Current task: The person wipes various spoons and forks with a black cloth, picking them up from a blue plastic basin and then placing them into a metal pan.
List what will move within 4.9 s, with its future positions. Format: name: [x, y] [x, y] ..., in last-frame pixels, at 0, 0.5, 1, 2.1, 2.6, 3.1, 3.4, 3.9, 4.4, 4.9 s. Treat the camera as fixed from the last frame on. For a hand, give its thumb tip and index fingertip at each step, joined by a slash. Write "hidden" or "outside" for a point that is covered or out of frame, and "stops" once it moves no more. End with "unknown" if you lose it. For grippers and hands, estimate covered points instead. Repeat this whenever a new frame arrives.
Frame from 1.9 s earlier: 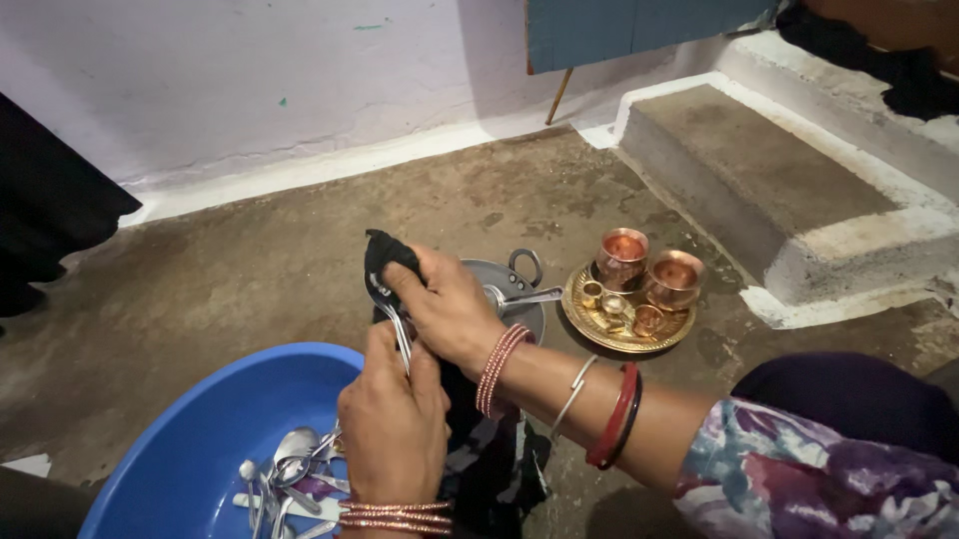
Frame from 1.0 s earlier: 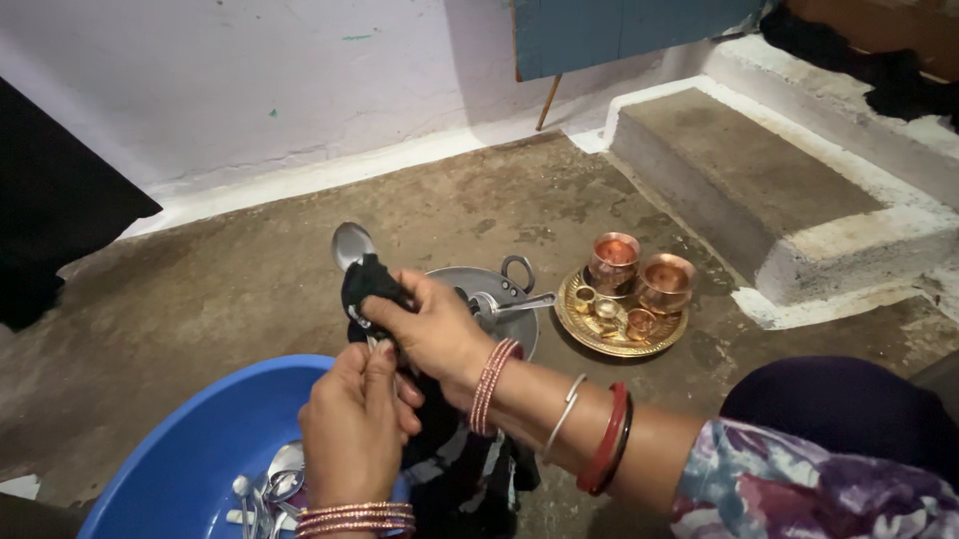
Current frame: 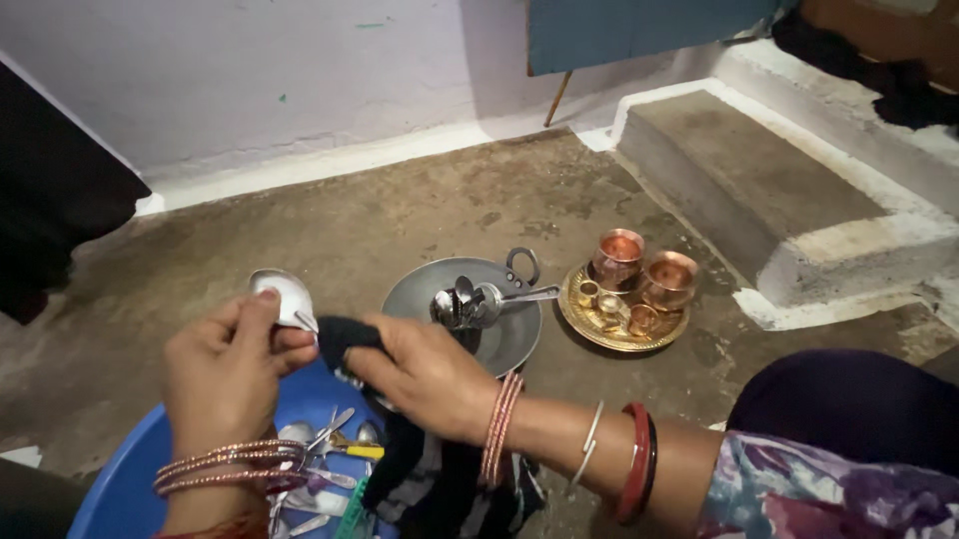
black patterned cloth: [427, 464] [432, 451] [411, 476] [452, 418] [467, 423] [440, 409] [450, 420] [463, 425] [453, 470] [430, 454]
steel spoon: [307, 322] [351, 315] [286, 322] [382, 344] [385, 344] [369, 304] [372, 341] [389, 305] [395, 355] [363, 327]
left hand: [265, 297]/[289, 308] [331, 294]/[345, 311] [254, 303]/[270, 302] [387, 345]/[408, 372] [400, 344]/[421, 378] [355, 310]/[392, 338] [389, 338]/[395, 332] [397, 331]/[406, 315] [375, 327]/[394, 330] [333, 314]/[366, 314]
right hand: [352, 357]/[356, 355] [380, 338]/[390, 333] [336, 374]/[347, 362] [382, 325]/[370, 291] [391, 324]/[383, 291] [431, 282]/[412, 275] [381, 321]/[373, 259] [418, 263]/[395, 289] [394, 321]/[389, 315] [401, 367]/[413, 315]

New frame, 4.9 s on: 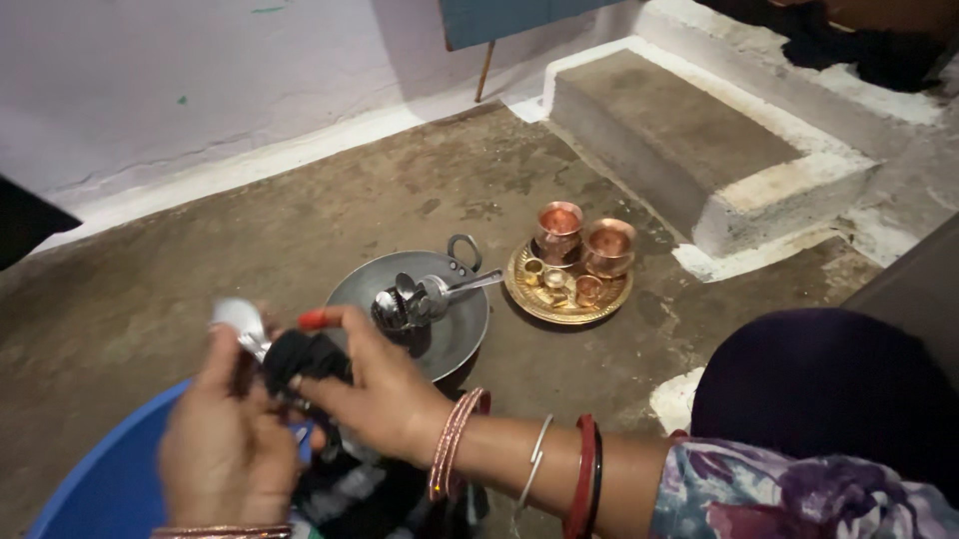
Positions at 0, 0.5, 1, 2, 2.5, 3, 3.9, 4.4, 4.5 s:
black patterned cloth: [352, 472] [446, 451] [458, 442] [455, 421] [455, 421] [418, 415] [398, 433] stops
steel spoon: [262, 347] [400, 354] [415, 407] [397, 290] [382, 303] hidden hidden hidden hidden
left hand: [221, 340]/[264, 332] [380, 343]/[412, 333] [410, 372]/[420, 378] [422, 385]/[402, 334] [418, 380]/[397, 323] [362, 339]/[359, 337] [283, 505]/[260, 519] [290, 508]/[271, 498] [285, 511]/[273, 502]
right hand: [303, 387]/[314, 326] [397, 306]/[375, 326] [413, 356]/[414, 346] [408, 277]/[403, 266] [396, 315]/[391, 308] [361, 329]/[372, 314] [296, 478]/[312, 449] stops

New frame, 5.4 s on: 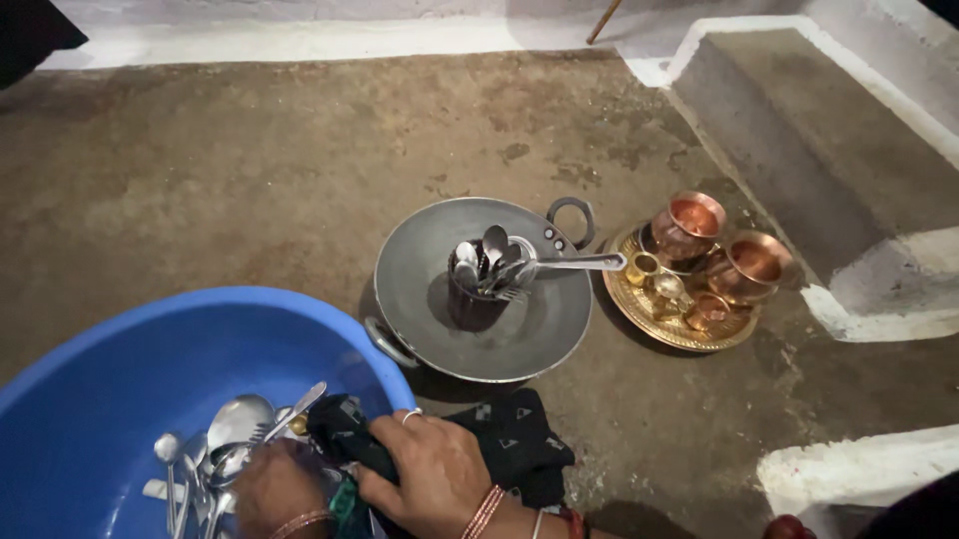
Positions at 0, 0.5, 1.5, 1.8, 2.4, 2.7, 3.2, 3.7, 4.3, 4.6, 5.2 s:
black patterned cloth: [494, 445] [491, 438] outside outside outside outside outside outside outside outside outside
steel spoon: hidden hidden hidden [431, 391] [481, 404] [492, 471] [512, 467] [533, 463] [536, 469] [431, 419] [562, 496]
left hand: [300, 459]/[288, 446] [300, 474]/[264, 455] [344, 333]/[379, 331] [427, 404]/[430, 382] [475, 447]/[498, 459] [526, 476]/[522, 494] [570, 497]/[564, 523] [575, 508]/[571, 522] [546, 509]/[542, 505] [432, 470]/[465, 442] outside
right hand: [362, 477]/[377, 433] [359, 470]/[375, 428] [441, 452]/[439, 348] [547, 313]/[548, 294] [705, 233]/[667, 196] [591, 385]/[539, 275] [544, 428]/[557, 334] [541, 424]/[523, 428] [499, 362]/[476, 364] [488, 430]/[504, 341] [596, 467]/[545, 449]

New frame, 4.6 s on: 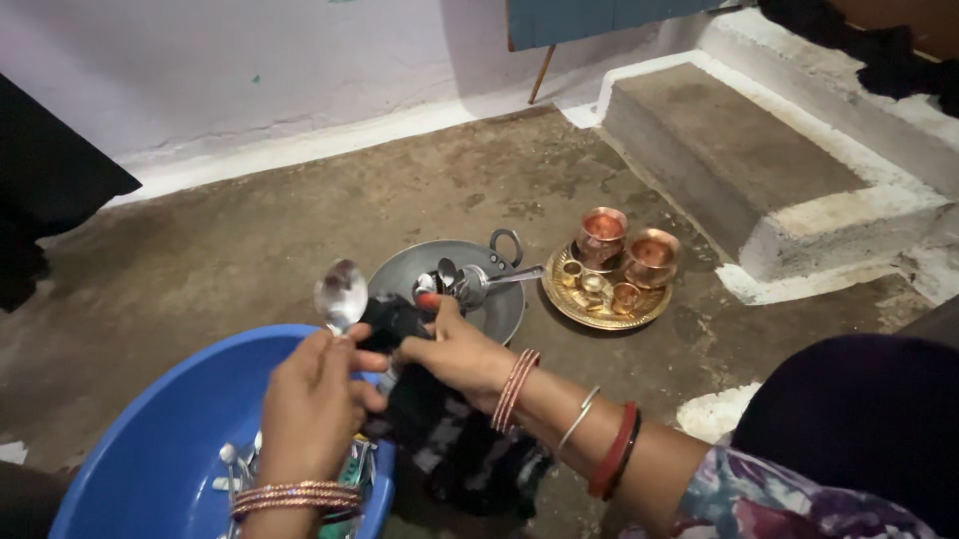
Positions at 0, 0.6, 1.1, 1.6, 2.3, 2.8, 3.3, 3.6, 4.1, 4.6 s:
black patterned cloth: [442, 424] [448, 417] [455, 420] [432, 391] [439, 351] [456, 381] [444, 352] [459, 376] [453, 371] [447, 391]
steel spoon: [340, 322] [388, 335] [390, 307] [346, 287] [381, 291] [406, 313] [390, 303] [403, 308] [392, 318] [392, 301]
left hand: [339, 339]/[364, 337] [398, 347]/[408, 378] [414, 320]/[421, 355] [360, 307]/[391, 319] [391, 301]/[417, 327] [421, 316]/[432, 345] [395, 313]/[412, 329] [408, 322]/[420, 320] [399, 326]/[402, 339] [399, 316]/[401, 349]
right hand: [400, 351]/[421, 311] [390, 314]/[380, 318] [396, 262]/[420, 230] [372, 315]/[361, 237] [395, 276]/[381, 242] [407, 252]/[407, 275] [408, 267]/[393, 229] [409, 250]/[403, 270] [400, 291]/[390, 253] [409, 261]/[394, 291]

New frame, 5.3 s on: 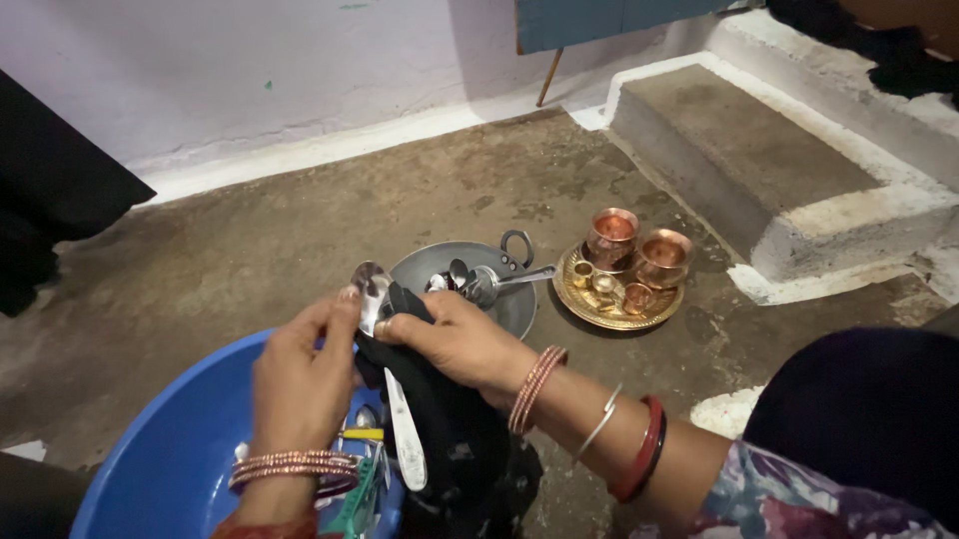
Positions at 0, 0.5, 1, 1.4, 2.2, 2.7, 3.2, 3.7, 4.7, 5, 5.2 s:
black patterned cloth: [450, 419] [447, 451] [437, 469] [457, 452] [463, 463] [473, 430] [482, 418] [481, 408] [505, 403] [488, 431] [514, 421]
steel spoon: [390, 374] [360, 363] [350, 357] [379, 365] [273, 343] [385, 362] [412, 346] [428, 343] [454, 313] stops
left hand: [363, 293]/[351, 314] [325, 275]/[354, 287] [322, 280]/[341, 281] [356, 282]/[370, 290] [249, 305]/[258, 301] [398, 346]/[395, 315] [433, 361]/[379, 294] [424, 367]/[417, 318] [465, 346]/[471, 332] [438, 351]/[454, 352] [465, 356]/[467, 339]
right hand: [386, 329]/[379, 348] [359, 378]/[364, 387] [356, 380]/[350, 396] [373, 358]/[366, 368] [386, 389]/[385, 395] [398, 347]/[395, 279] [423, 325]/[439, 283] [433, 302]/[453, 271] [452, 250]/[450, 281] [409, 317]/[410, 281] [446, 259]/[446, 292]

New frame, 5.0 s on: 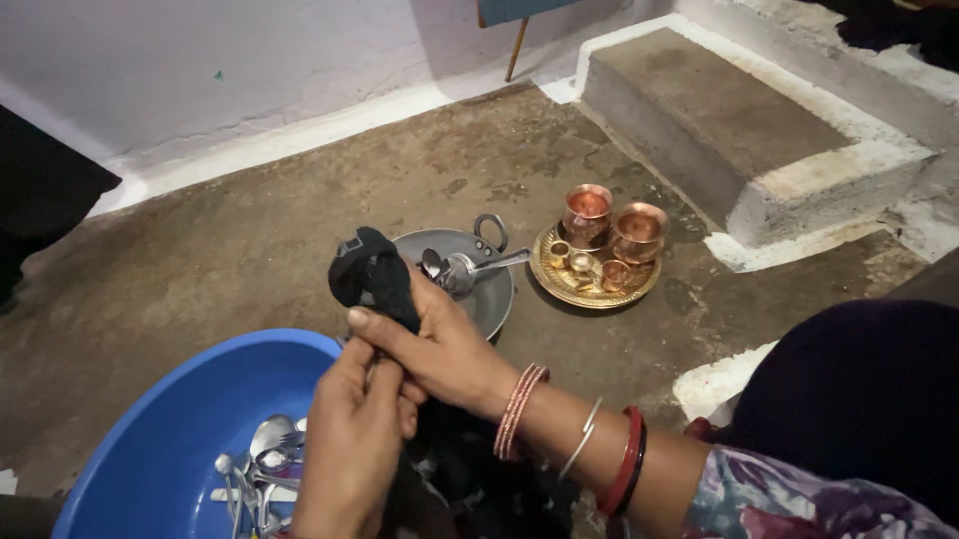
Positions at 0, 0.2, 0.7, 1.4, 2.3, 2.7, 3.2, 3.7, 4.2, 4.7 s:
black patterned cloth: [450, 434] [477, 421] [446, 438] [402, 468] [474, 420] [474, 406] [489, 390] [491, 426] [491, 426] [423, 432]
steel spoon: [410, 314] [410, 316] [376, 291] [294, 353] [427, 388] [467, 314] [483, 240] [455, 263] [438, 287] hidden
left hand: [398, 351]/[416, 350] [425, 356]/[427, 336] [365, 318]/[389, 302] [231, 307]/[259, 305] [417, 339]/[432, 344] [411, 325]/[401, 330] [466, 324]/[446, 316] [471, 352]/[448, 303] [474, 346]/[447, 313] [343, 333]/[358, 328]
right hand: [359, 319]/[360, 280] [398, 254]/[402, 288] [400, 273]/[378, 290] [344, 420]/[357, 422] [429, 332]/[421, 320] [466, 287]/[468, 258] [492, 210]/[494, 201] [458, 255]/[458, 241] [447, 290]/[439, 286] [359, 357]/[360, 321]

